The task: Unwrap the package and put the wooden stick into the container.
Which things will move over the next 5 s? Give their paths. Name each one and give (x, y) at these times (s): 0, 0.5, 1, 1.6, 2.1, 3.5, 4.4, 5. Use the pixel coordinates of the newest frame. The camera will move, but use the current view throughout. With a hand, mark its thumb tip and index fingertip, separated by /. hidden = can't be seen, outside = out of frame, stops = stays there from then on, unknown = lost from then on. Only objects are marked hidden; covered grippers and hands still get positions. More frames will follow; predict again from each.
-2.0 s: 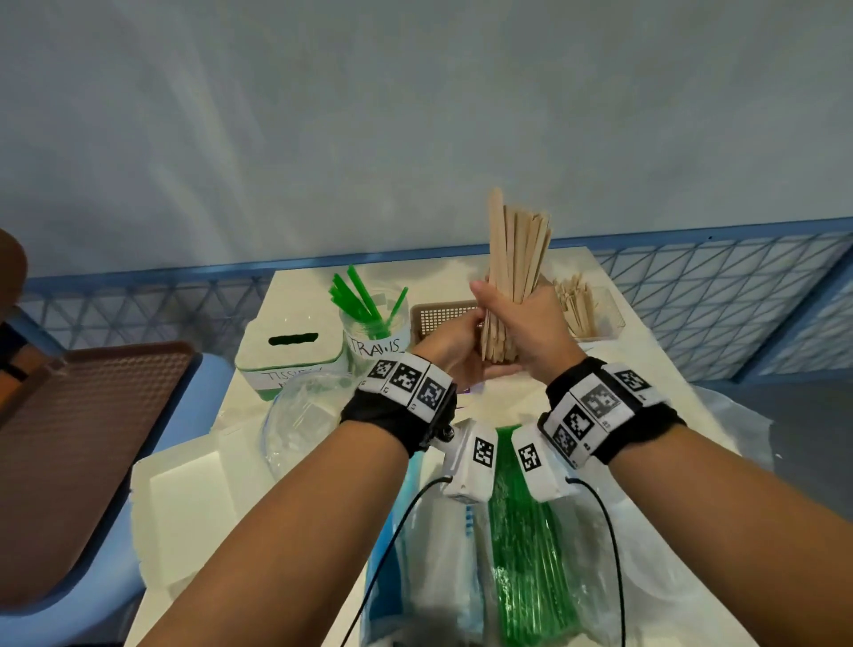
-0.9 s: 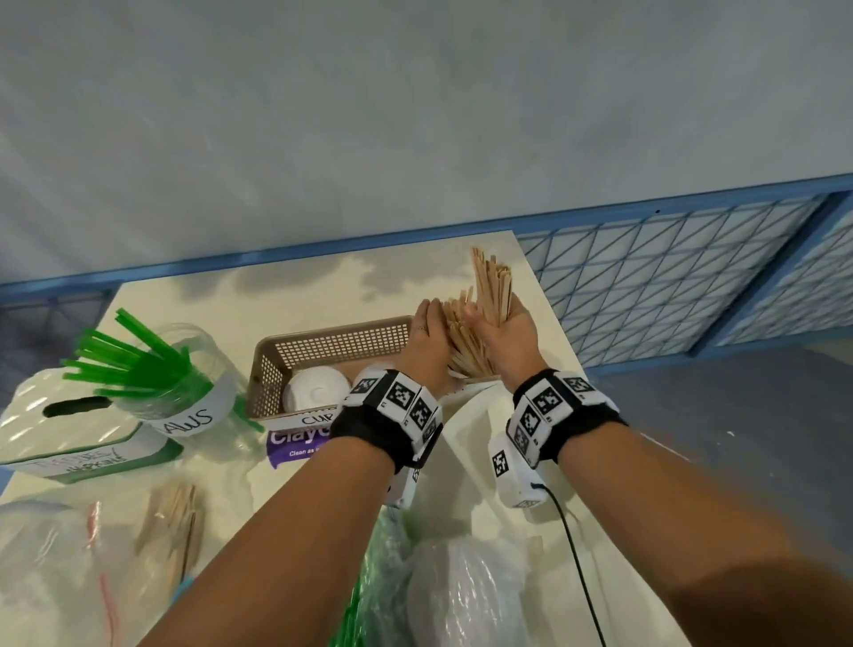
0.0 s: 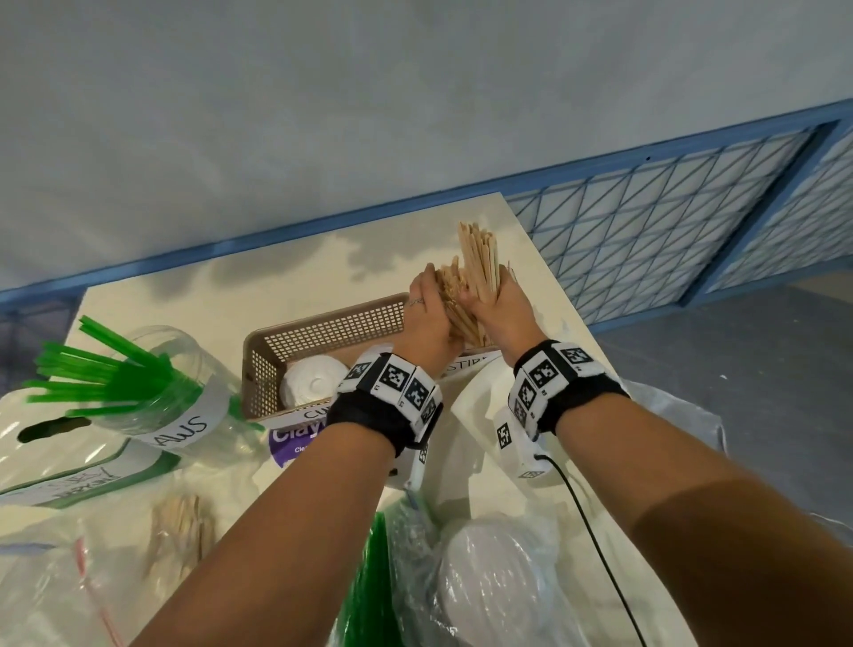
bundle of wooden stir sticks: (481, 275) (487, 274) (475, 282) (494, 268) (494, 279) (483, 294) hidden hidden
clear zip bag: (93, 580) (93, 580) (93, 580) (93, 580) (93, 580) (93, 580) (93, 580) (112, 588)
left hand: (467, 335)/(426, 267) (461, 331)/(432, 276) (443, 324)/(438, 279) (483, 287)/(462, 254) (476, 241)/(475, 212) (461, 281)/(461, 271) (113, 222)/(160, 182) outside
right hand: (455, 289)/(471, 269) (457, 272)/(472, 262) (461, 288)/(468, 280) (471, 258)/(482, 262) (487, 264)/(471, 273) (472, 274)/(467, 268) (288, 317)/(287, 280) outside/(67, 615)

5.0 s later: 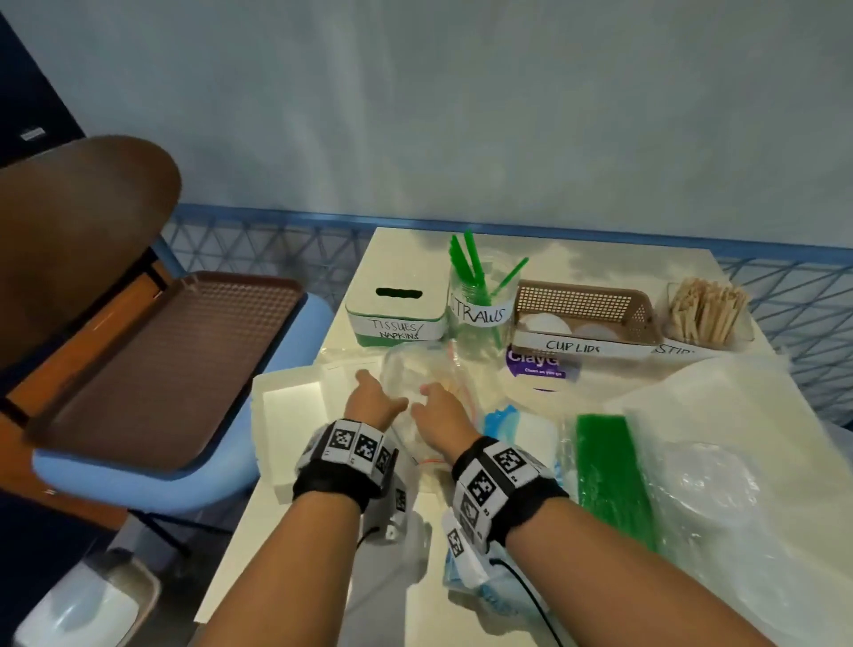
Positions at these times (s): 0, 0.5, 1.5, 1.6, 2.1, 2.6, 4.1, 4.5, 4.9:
bundle of wooden stir sticks: hidden (440, 393) (463, 396) (466, 397) (475, 397) (467, 390) (516, 341) (569, 311) (658, 248)
clear zip bag: (424, 394) (437, 396) (471, 396) (475, 398) (487, 393) (487, 377) (461, 393) (468, 383) (468, 383)
left hand: (402, 404)/(369, 382) (419, 370)/(410, 391) (441, 378)/(435, 389) (438, 379)/(436, 392) (482, 377)/(471, 369) (465, 303)/(463, 302) (460, 341)/(453, 325) (475, 327)/(456, 307) (564, 280)/(587, 316)
right hand: (416, 400)/(419, 389) (440, 402)/(455, 396) (439, 395)/(472, 398) (447, 391)/(478, 396) (463, 388)/(466, 387) (459, 371)/(461, 367) (498, 319)/(490, 325) (569, 271)/(562, 288) (646, 191)/(645, 197)

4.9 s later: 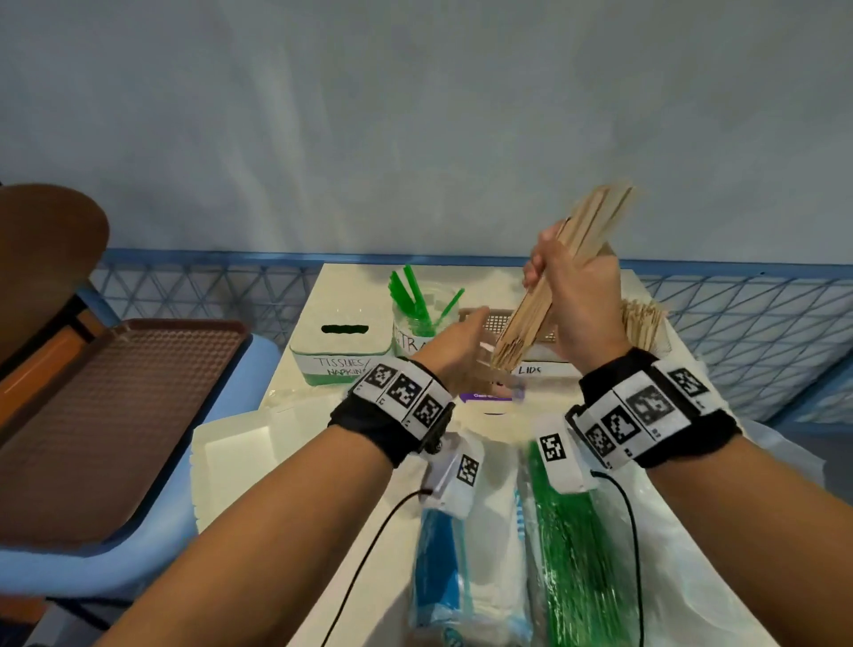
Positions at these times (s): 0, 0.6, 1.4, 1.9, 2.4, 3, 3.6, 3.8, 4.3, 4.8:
bundle of wooden stir sticks: (560, 277) (590, 299) (686, 287) (653, 300) (641, 314) (634, 315) (639, 315) (636, 318) (638, 323) (632, 326)
left hand: (488, 310)/(513, 342) (576, 314)/(601, 326) (628, 341)/(615, 284) (616, 357)/(607, 294) (616, 356)/(602, 306) (623, 354)/(603, 303) (633, 349)/(617, 302) (630, 349)/(619, 305) (630, 349)/(615, 304) (624, 333)/(602, 309)
right hand: (544, 228)/(543, 234) (556, 292)/(565, 282) (665, 276)/(663, 282) (635, 296)/(640, 295) (626, 312)/(634, 315) (620, 306)/(622, 313) (625, 306)/(630, 304) (620, 314)/(641, 298) (623, 323)/(662, 286) (619, 322)/(635, 307)

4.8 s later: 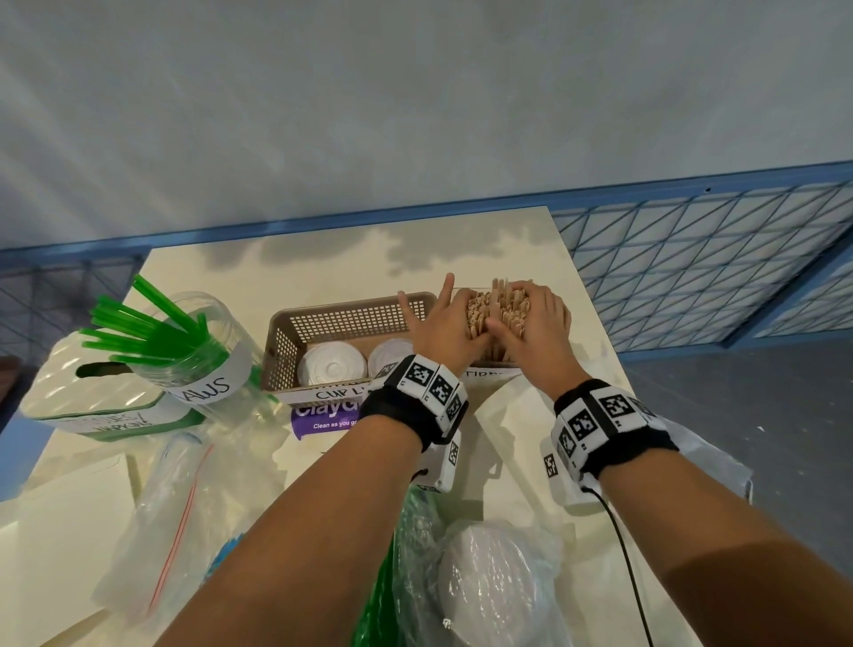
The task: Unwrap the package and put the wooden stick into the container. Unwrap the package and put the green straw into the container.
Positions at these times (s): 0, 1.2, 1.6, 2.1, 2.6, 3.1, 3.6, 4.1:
clear zip bag: (167, 523) (167, 523) (167, 523) (167, 523) (167, 523) (167, 523) (149, 530) (134, 537)
left hand: (494, 325)/(471, 290) (493, 315)/(490, 259) (487, 349)/(461, 279) (507, 300)/(470, 263) (500, 310)/(467, 263) (484, 287)/(457, 255) (220, 385)/(248, 341) outside/(166, 524)
right hand: (482, 315)/(512, 284) (497, 308)/(519, 266) (488, 334)/(520, 280) (504, 300)/(525, 273) (494, 321)/(516, 271) (497, 307)/(515, 265) (278, 426)/(279, 400) (148, 598)/(154, 512)

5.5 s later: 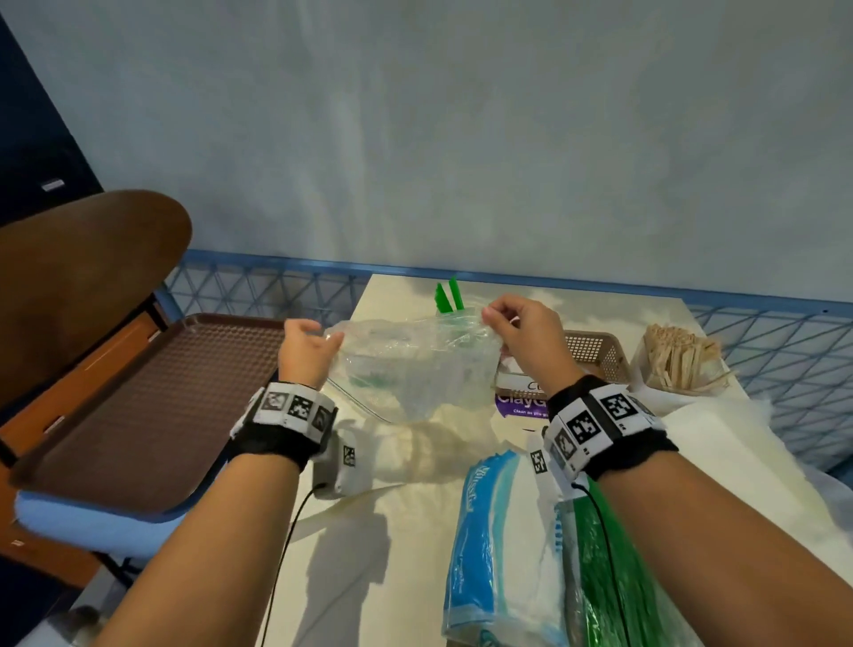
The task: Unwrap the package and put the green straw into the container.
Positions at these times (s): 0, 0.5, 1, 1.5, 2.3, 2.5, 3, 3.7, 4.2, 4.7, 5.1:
clear zip bag: (413, 367) (451, 369) (437, 403) (408, 393) (433, 394) (428, 390) (399, 386) (253, 589) (217, 492) (299, 562) (302, 565)
left hand: (345, 333)/(327, 328) (410, 301)/(418, 309) (380, 331)/(374, 319) (428, 309)/(423, 322) (366, 367)/(357, 367) (353, 328)/(351, 319) (345, 381)/(351, 377) (219, 556)/(188, 611) (160, 503)/(210, 514) (270, 533)/(274, 523) (264, 549)/(263, 494)
right hand: (484, 307)/(483, 317) (459, 373)/(464, 340) (503, 362)/(503, 356) (451, 398)/(454, 385) (485, 326)/(479, 332) (505, 315)/(491, 329) (476, 374)/(466, 370) (391, 566)/(385, 599) (422, 476)/(397, 490) (397, 565)/(425, 490) (331, 602)/(353, 525)

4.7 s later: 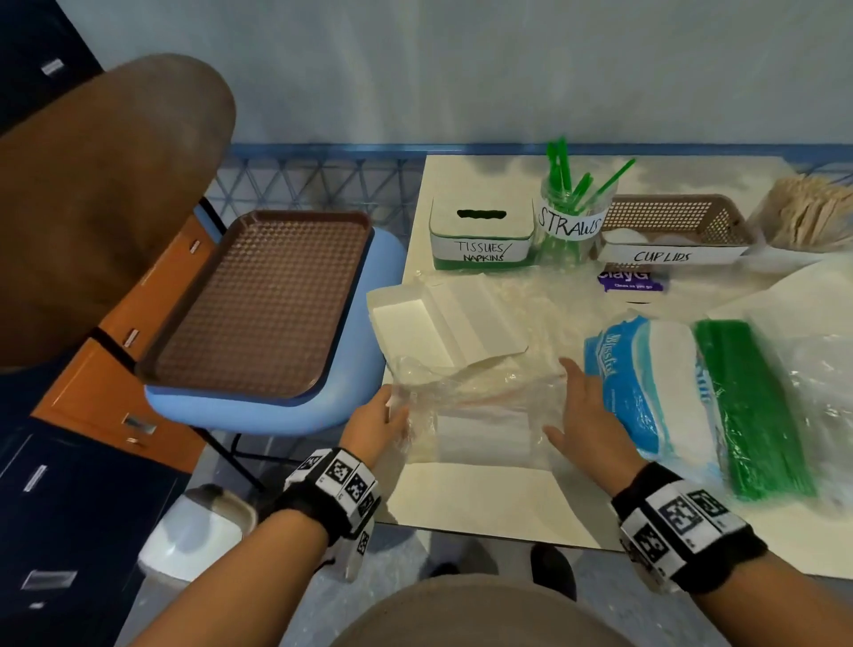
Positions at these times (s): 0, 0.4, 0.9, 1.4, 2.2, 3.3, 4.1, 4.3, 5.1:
clear zip bag: (480, 420) (481, 423) (494, 425) (504, 428) (573, 407) stops
bag of green straws: (749, 407) (749, 407) (749, 407) (749, 407) (749, 407) (754, 290) (561, 296) (560, 304) (641, 331)
blue and white tissue pack: (653, 400) (653, 400) (653, 400) (653, 400) (653, 400) (653, 400) (668, 410) (651, 410) (694, 404)
left hand: (408, 407)/(405, 399) (406, 420)/(393, 373) (504, 426)/(476, 389) (476, 433)/(454, 398) (708, 346)/(702, 341) (757, 256)/(713, 265) (541, 241)/(518, 246) (552, 258)/(527, 251) (632, 279)/(641, 283)
right hand: (544, 424)/(562, 358) (481, 458)/(484, 395) (490, 457)/(500, 403) (519, 448)/(522, 403) (699, 348)/(684, 346) (760, 270)/(790, 218) (611, 307)/(586, 320) (595, 393)/(581, 358) (628, 282)/(639, 292)

